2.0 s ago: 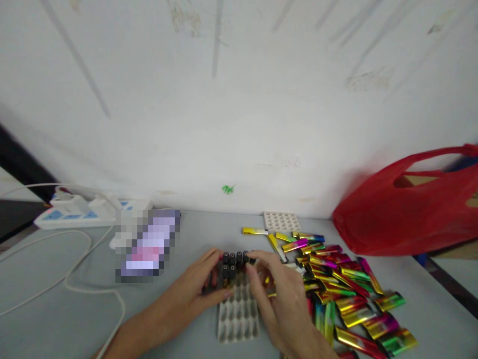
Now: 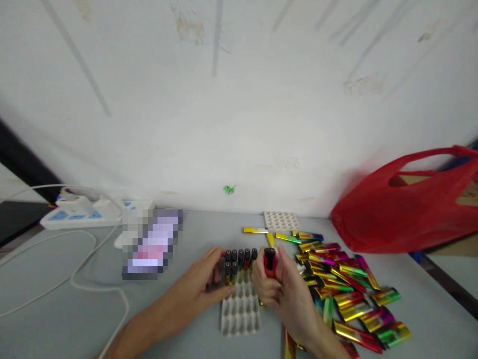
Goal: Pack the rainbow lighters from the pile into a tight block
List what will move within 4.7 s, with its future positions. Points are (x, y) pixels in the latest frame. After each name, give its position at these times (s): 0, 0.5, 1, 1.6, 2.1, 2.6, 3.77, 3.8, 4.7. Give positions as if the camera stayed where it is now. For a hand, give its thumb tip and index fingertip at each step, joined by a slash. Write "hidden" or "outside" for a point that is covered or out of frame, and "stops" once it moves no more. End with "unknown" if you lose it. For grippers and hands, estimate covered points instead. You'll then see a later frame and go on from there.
magenta and gold lighter: (270, 263) (269, 264) (267, 275) (264, 276) (264, 275) (262, 279) (243, 272) stops
right hand: (272, 247)/(263, 273) (274, 249)/(266, 284) (264, 257)/(268, 292) (264, 253)/(260, 294) (264, 259)/(264, 293) (264, 260)/(254, 288) (247, 278)/(242, 267) (249, 276)/(244, 266) (281, 256)/(275, 251)

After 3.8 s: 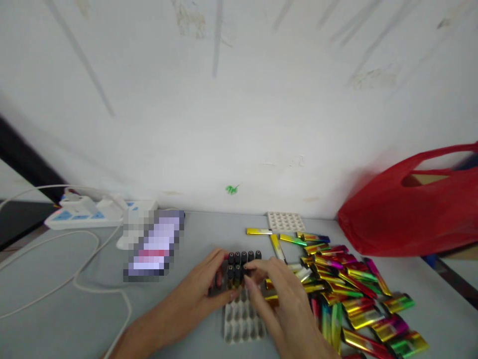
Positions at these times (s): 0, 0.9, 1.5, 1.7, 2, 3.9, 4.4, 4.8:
silver and gold lighter: (278, 248) (276, 249) (281, 253) (290, 261) (281, 270) (258, 276) (251, 274) (251, 274)
right hand: (253, 280)/(248, 270) (285, 258)/(279, 253) (286, 247)/(284, 244) (296, 243)/(286, 243) (286, 253)/(270, 264) (260, 278)/(250, 268) (277, 268)/(271, 256) (280, 256)/(283, 236)

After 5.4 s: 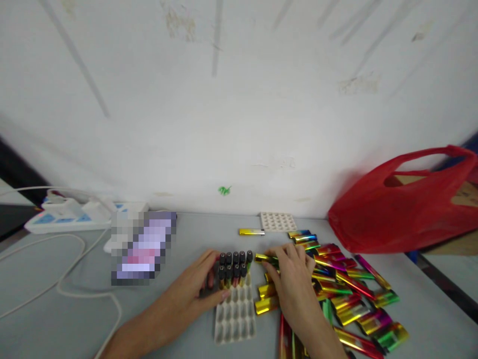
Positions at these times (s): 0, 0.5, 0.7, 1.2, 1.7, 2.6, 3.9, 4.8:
green and gold lighter: (267, 258) (263, 267) (262, 266) (262, 266) (256, 266) (274, 263) (276, 268) (249, 276)
right hand: (267, 261)/(265, 257) (263, 265)/(259, 259) (263, 268)/(262, 254) (259, 272)/(267, 249) (261, 271)/(259, 248) (286, 249)/(271, 271) (287, 250)/(271, 267) (256, 281)/(250, 266)

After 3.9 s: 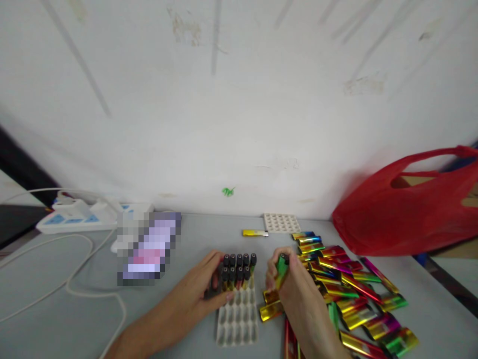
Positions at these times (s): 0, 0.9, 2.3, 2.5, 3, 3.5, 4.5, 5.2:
green and gold lighter: (282, 270) (255, 278) (283, 273) (284, 266) (293, 276) (279, 277) (253, 276) (253, 276)
right hand: (291, 252)/(275, 269) (261, 283)/(254, 267) (292, 260)/(282, 254) (287, 252)/(273, 257) (290, 258)/(297, 298) (286, 259)/(272, 280) (267, 278)/(260, 266) (272, 275)/(283, 261)

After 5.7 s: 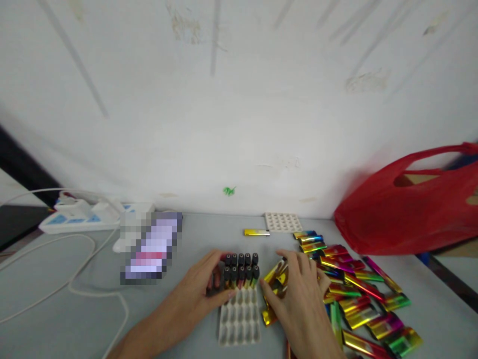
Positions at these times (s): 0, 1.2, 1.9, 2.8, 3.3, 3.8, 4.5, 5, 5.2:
white slotted tray with lighters: (240, 306) (238, 297) (240, 288) (238, 283) hidden hidden (239, 285) stops
gold lighter with black top: (234, 276) (232, 270) (221, 279) (223, 278) hidden hidden (226, 284) stops
magenta and gold lighter: (241, 276) (238, 269) (226, 272) (226, 270) hidden hidden (228, 275) stops
silver and gold lighter: (248, 275) (245, 268) (233, 265) (229, 262) hidden hidden (228, 267) stops
green and gold lighter: (255, 275) (251, 266) (239, 258) (231, 255) hidden hidden (230, 258) stops
silver and gold lighter: (275, 271) (286, 270) (290, 264) (287, 266) (295, 272) (291, 271) (291, 273) (270, 282) (261, 285)
left hand: (234, 290)/(236, 266) (232, 280)/(232, 259) (230, 278)/(226, 249) (227, 303)/(229, 242) unknown
right hand: (268, 277)/(275, 255) (284, 257)/(278, 242) (295, 250)/(278, 257) (295, 254)/(286, 278) (294, 261)/(301, 293) (290, 259)/(295, 292) (287, 262)/(295, 297) unknown

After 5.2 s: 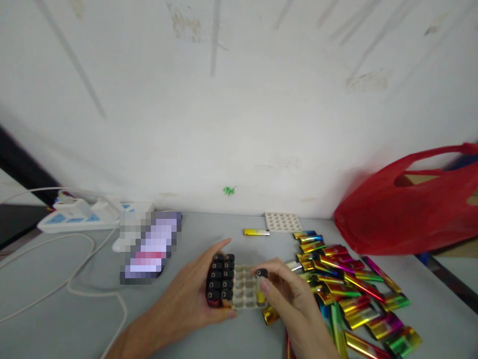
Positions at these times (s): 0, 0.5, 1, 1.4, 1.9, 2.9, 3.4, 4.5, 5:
silver and gold lighter: (261, 285) (244, 292) (240, 297) stops
orange-gold lighter: hidden hidden (275, 286) (275, 286) (277, 283) (279, 264) (284, 268) (284, 279) (280, 282)
right hand: (261, 280)/(251, 278) (247, 293)/(243, 284) (257, 290)/(248, 278) (281, 273)/(274, 262) (282, 293)/(270, 281) (281, 262)/(267, 254) (291, 254)/(269, 266) (283, 267)/(288, 304) (281, 264)/(282, 306)

